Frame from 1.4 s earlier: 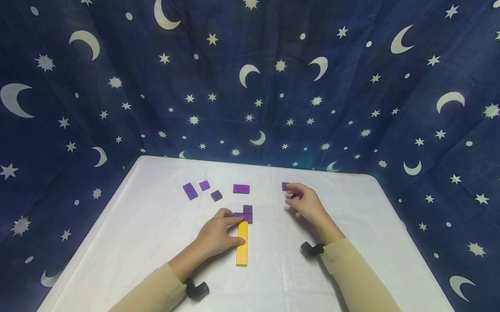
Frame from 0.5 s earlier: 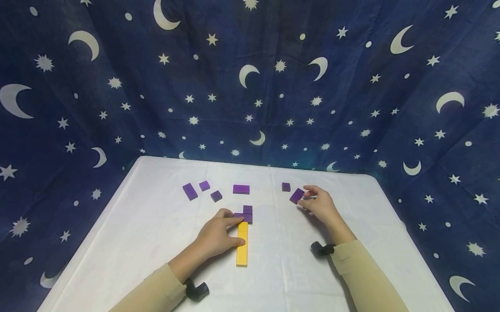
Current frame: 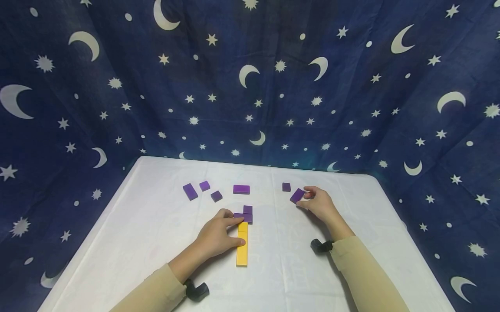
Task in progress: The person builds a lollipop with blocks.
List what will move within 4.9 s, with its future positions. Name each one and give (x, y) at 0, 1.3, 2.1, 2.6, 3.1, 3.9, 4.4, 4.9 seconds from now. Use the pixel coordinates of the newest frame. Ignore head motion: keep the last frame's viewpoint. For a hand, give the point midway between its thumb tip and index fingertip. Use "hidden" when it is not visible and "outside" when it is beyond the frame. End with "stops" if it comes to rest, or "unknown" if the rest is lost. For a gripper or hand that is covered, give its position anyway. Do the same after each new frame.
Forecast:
purple rectangular block: (298, 196) (287, 200) (267, 204) (261, 205) (258, 205) stops
right hand: (303, 196) (290, 201) (270, 205) (263, 207) (260, 208) stops

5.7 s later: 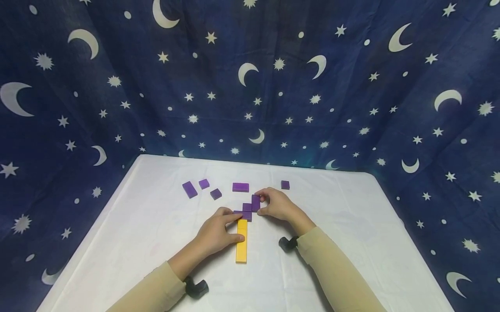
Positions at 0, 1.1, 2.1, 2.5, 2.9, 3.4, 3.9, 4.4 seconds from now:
dark purple square block: (216, 194) (216, 194) (216, 194) (216, 194) (217, 193) (222, 196) (231, 200) (233, 203)
left hand: (245, 226) (224, 207) (212, 193) (214, 194) (215, 194) (222, 197) (231, 202) (233, 205)

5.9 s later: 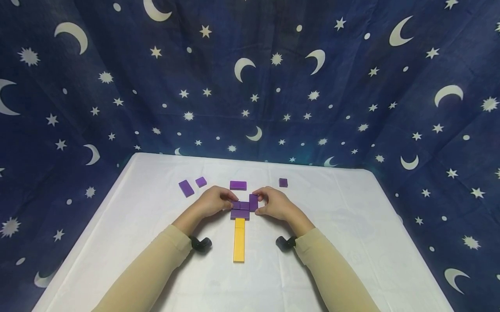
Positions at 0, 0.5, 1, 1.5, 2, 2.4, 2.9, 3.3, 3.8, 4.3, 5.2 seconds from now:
left hand: (236, 205) (237, 205) (237, 205) (237, 205) (236, 204) (235, 204) (234, 200) (229, 195) (214, 189) (194, 184) (183, 187)

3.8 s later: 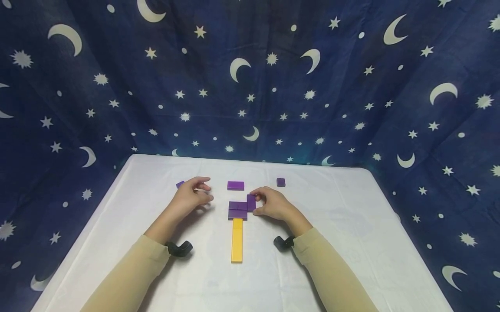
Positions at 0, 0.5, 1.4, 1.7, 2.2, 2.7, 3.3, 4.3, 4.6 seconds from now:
purple rectangular block: (180, 185) (180, 185) (180, 185) (184, 189) (185, 190) (189, 191) (203, 196) (222, 200) (223, 201)
left hand: (211, 189) (191, 184) (181, 188) (181, 188) (183, 190) (188, 192) (204, 196) (223, 201) (223, 202)

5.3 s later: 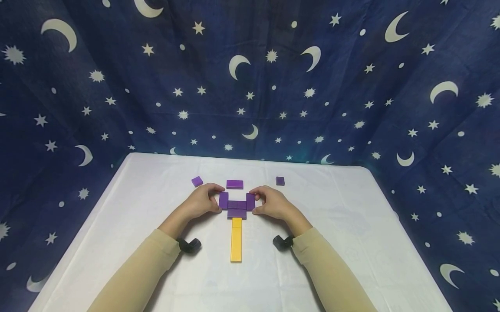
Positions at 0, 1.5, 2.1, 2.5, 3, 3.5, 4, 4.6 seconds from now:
left hand: (223, 201) (222, 202) (222, 201) (223, 202) (222, 202) (223, 201) (216, 190) (198, 180)

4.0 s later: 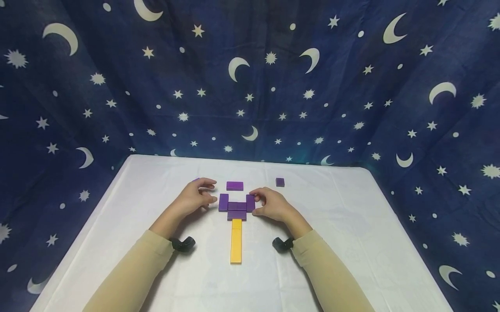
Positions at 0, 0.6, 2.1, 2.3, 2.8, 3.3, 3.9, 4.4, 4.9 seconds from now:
light purple square block: (197, 183) (197, 183) (207, 186) (215, 187) (222, 190) (229, 192) (232, 195) stops
left hand: (216, 191) (198, 182) (210, 185) (217, 187) (225, 189) (233, 191) (237, 193) stops

